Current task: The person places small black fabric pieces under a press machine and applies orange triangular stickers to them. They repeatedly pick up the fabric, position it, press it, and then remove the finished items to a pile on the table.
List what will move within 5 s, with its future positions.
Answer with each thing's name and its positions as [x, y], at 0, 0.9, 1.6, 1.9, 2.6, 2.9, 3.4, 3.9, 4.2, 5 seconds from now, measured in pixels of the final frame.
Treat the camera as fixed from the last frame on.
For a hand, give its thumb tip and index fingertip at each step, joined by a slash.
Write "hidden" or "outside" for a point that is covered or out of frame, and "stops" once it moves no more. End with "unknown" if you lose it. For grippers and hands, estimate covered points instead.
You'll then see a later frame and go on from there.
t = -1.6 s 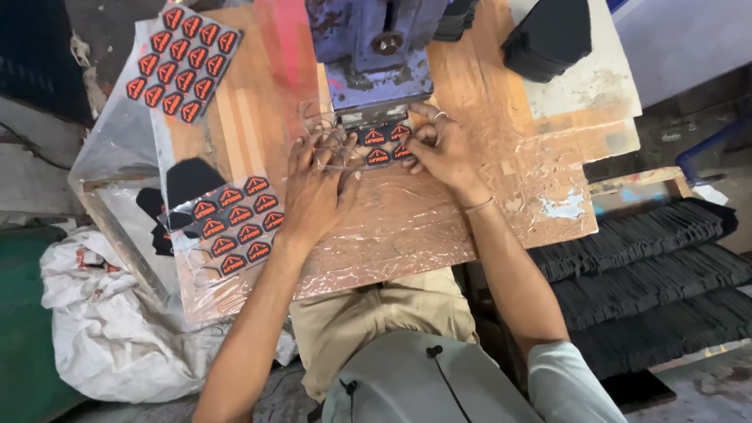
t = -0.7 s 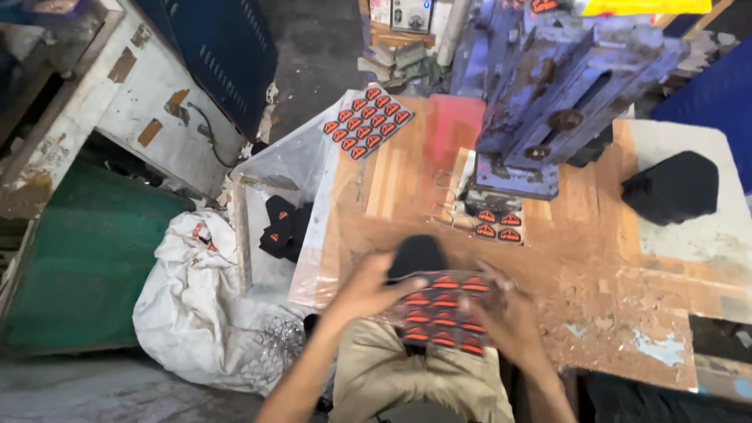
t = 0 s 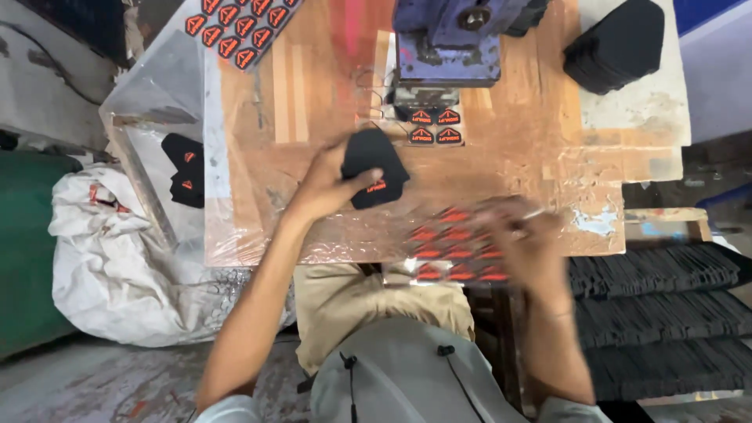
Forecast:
clear sheet of orange stickers (fuller): [458, 247] [575, 172] [575, 172] [575, 172] [575, 172] [575, 172] [571, 181] [450, 99] stops
clear sheet of orange stickers (sparser): [414, 120] [414, 120] [354, 133] [265, 165] stops
black fabric piece: [374, 168] [198, 135] stops
black fabric piece: [421, 112] [421, 112] [343, 92] [264, 133] stops
black fabric piece: hidden [619, 23] [648, 18] [440, 160] [429, 93] stops
left hand: [378, 174]/[375, 133] [384, 90]/[342, 42] [359, 130]/[326, 71] [274, 170]/[192, 103] [413, 147]/[407, 98] [413, 142]/[407, 98] [412, 146]/[407, 100] [407, 144]/[407, 100] [403, 138]/[405, 101] [403, 139]/[405, 100]
right hand: [486, 215]/[481, 215] [597, 148]/[629, 124] [691, 41]/[691, 37] [436, 237]/[448, 190] [436, 147]/[447, 107] [477, 163]/[494, 132] [591, 186]/[592, 178] [484, 109]/[489, 82] [485, 108]/[498, 82] [487, 108]/[497, 81]

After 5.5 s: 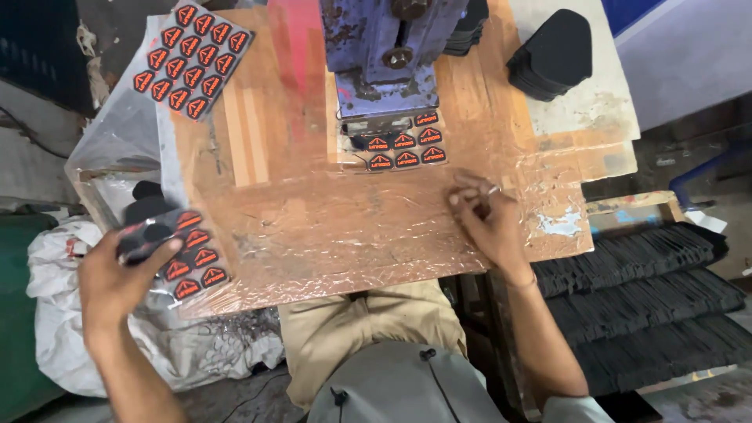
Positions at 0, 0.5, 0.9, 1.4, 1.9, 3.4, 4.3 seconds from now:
clear sheet of orange stickers (sparser): [179, 258] [369, 222] [376, 287] [467, 200] [478, 190] [524, 189] [516, 205]
black fabric piece: [150, 226] [350, 198] [351, 211] [170, 223] [139, 216] stops
black fabric piece: hidden hidden hidden hidden [539, 47] [376, 132] [383, 126]
left hand: [183, 253]/[156, 239] [336, 188]/[308, 149] [359, 180]/[355, 194] [241, 217]/[236, 198] [335, 143]/[287, 94] [368, 175]/[356, 133] [369, 176]/[359, 133]
right hand: [457, 201]/[459, 175] [397, 199]/[388, 190] [386, 323]/[376, 315] [515, 185]/[518, 171] [537, 174]/[540, 158] [392, 175]/[395, 133] [548, 214]/[552, 199]

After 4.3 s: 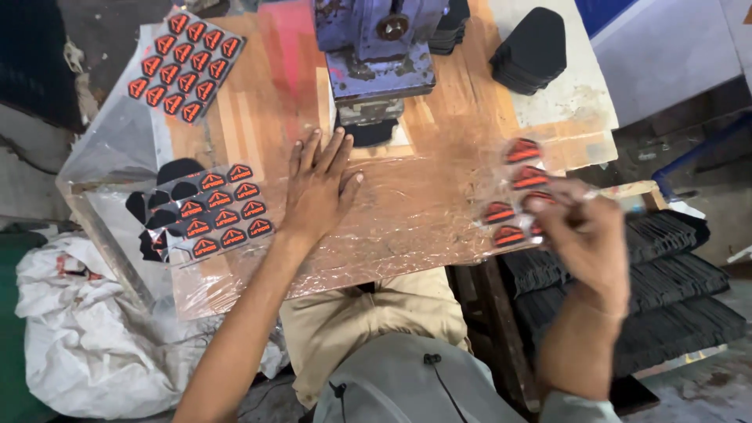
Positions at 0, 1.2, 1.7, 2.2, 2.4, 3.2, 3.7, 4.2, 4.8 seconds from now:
clear sheet of orange stickers (fuller): [211, 211] [211, 211] [211, 211] [211, 211] [211, 211] [314, 240] [360, 226] [467, 175] [481, 194]
clear sheet of orange stickers (sparser): [503, 197] [357, 123] stops
black fabric piece: [180, 190] [180, 190] [180, 190] [180, 190] [180, 190] [262, 231] [351, 206] [298, 203] [152, 215]
left hand: [359, 178]/[347, 138] [359, 179]/[346, 140] [357, 175]/[346, 141] [356, 175]/[348, 137] [355, 175]/[347, 137] [283, 248]/[249, 224] [340, 177]/[343, 184] [344, 222]/[339, 201] [305, 148]/[261, 118]
right hand: [534, 205]/[536, 190] [398, 134]/[406, 108] [395, 135]/[398, 104] [394, 132]/[398, 107] [396, 132]/[400, 112] [375, 244]/[381, 183] [392, 235]/[377, 223] [491, 166]/[508, 139] [515, 177]/[523, 159]

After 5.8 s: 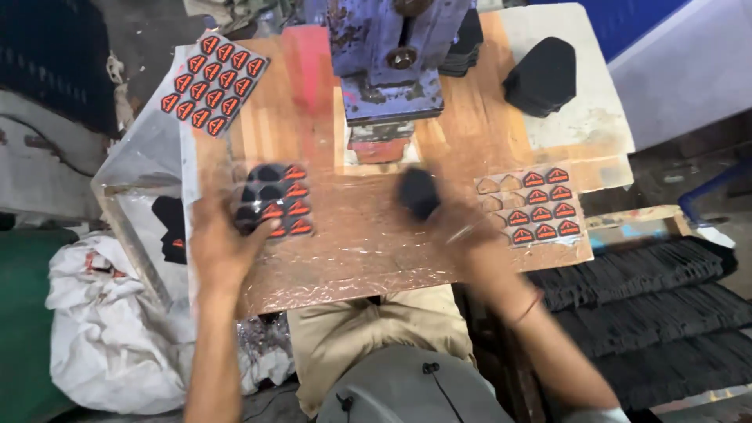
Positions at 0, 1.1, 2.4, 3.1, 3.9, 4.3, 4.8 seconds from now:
clear sheet of orange stickers (fuller): [529, 207] [529, 207] [394, 140] stops
clear sheet of orange stickers (sparser): [270, 200] [240, 213] [240, 213] [240, 213] [318, 245] [357, 234] [451, 244]
black fabric piece: [263, 196] [236, 207] [236, 207] [236, 207] [301, 234] [356, 210] [347, 211]
black fabric piece: [418, 193] [378, 147] stops
left hand: [277, 226]/[203, 171] [368, 193]/[358, 156] [364, 192]/[355, 155] [366, 190]/[358, 155] [316, 254]/[283, 222] [347, 190]/[347, 201] [379, 232]/[374, 200]
right hand: [453, 238]/[441, 221] [403, 201]/[412, 178] [432, 149]/[430, 126] [433, 145]/[428, 122] [369, 264]/[366, 214] [379, 202]/[371, 193] [488, 233]/[483, 231]

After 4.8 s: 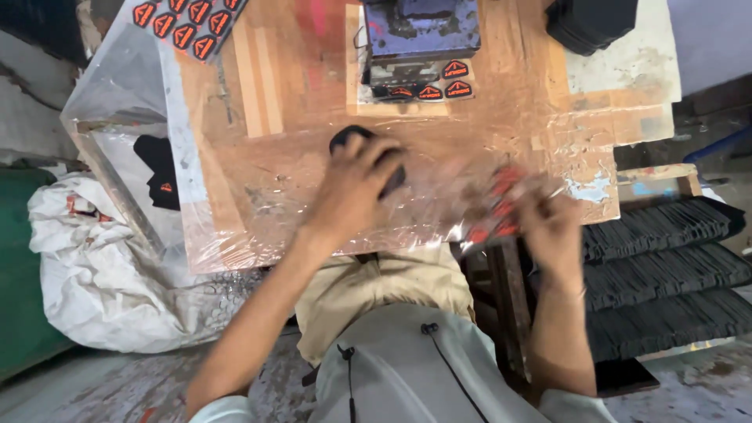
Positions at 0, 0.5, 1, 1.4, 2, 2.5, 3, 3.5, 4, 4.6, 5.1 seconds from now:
clear sheet of orange stickers (fuller): [418, 82] [418, 82] [418, 82] [335, 142] [229, 161] stops
clear sheet of orange stickers (sparser): [482, 206] [497, 170] [569, 158] [569, 158] [569, 158] [569, 158] [569, 158] [569, 158] [500, 199] [401, 69] [395, 63]
black fabric piece: [368, 161] [166, 149] stops
black fabric piece: [396, 89] [396, 89] [396, 89] [308, 134] [196, 162] stops
black fabric piece: hidden hidden [607, 2] [602, 10] [403, 94] stops
left hand: [401, 187]/[398, 151] [232, 134]/[188, 95] [409, 90]/[376, 13] [325, 153]/[297, 93] [377, 132]/[349, 74] [391, 136]/[381, 92] [394, 136]/[387, 96] [395, 137]/[396, 95] [394, 136]/[391, 94] stops
right hand: [518, 196]/[513, 193] [540, 166]/[546, 157] [605, 99]/[649, 63] [605, 47]/[616, 31] [412, 159]/[427, 102] [415, 147]/[423, 102] [493, 167]/[539, 114] [590, 180]/[638, 176] [539, 181]/[532, 168] [455, 64]/[452, 56] [449, 84]/[452, 62]

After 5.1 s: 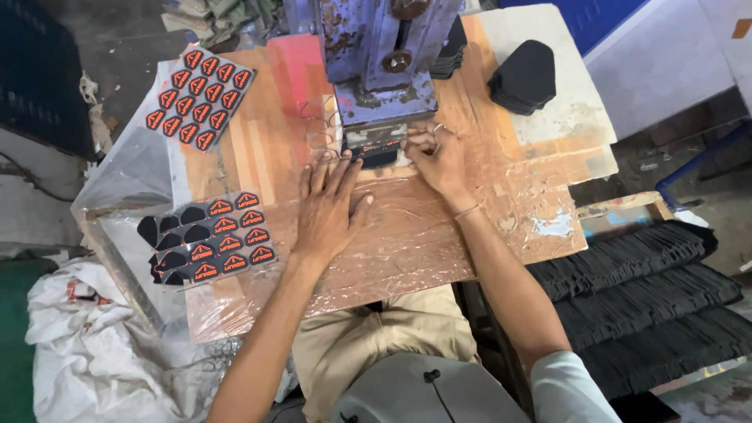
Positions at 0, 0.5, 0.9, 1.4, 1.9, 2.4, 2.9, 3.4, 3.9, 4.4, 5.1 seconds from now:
clear sheet of orange stickers (fuller): [214, 240] [214, 240] [214, 240] [214, 240] [195, 275] [354, 239] [461, 244] [447, 206] [504, 200] stops
clear sheet of orange stickers (sparser): [358, 134] [354, 140] [353, 139] [350, 136] [351, 141] [351, 141] [351, 141] [351, 141] [351, 141] [357, 142] [194, 243]
black fabric piece: [183, 244] [183, 244] [183, 244] [183, 244] [163, 286] [343, 233] [341, 227] [151, 245] stops
black fabric piece: [376, 153] [376, 153] [376, 153] [376, 153] [376, 153] [376, 153] [376, 153] [376, 153] [376, 153] [367, 154] [211, 242]
black fabric piece: hidden hidden hidden hidden hidden hidden hidden hidden [529, 75] [521, 72] [366, 154]
left hand: [369, 198]/[355, 159] [370, 197]/[354, 157] [371, 197]/[354, 156] [369, 198]/[352, 156] [196, 286]/[169, 265] [336, 209]/[334, 225] [381, 250]/[377, 217] [159, 242]/[120, 226] [371, 156]/[324, 97] [358, 159]/[335, 117] [306, 198]/[270, 157]
right hand: [407, 146]/[407, 128] [408, 151]/[414, 144] [408, 147]/[411, 139] [408, 147]/[415, 141] [436, 236]/[433, 215] [374, 213]/[360, 204] [479, 246]/[481, 244] [481, 199]/[488, 188] [541, 149]/[566, 121] [526, 101]/[527, 89] [378, 207]/[386, 157]

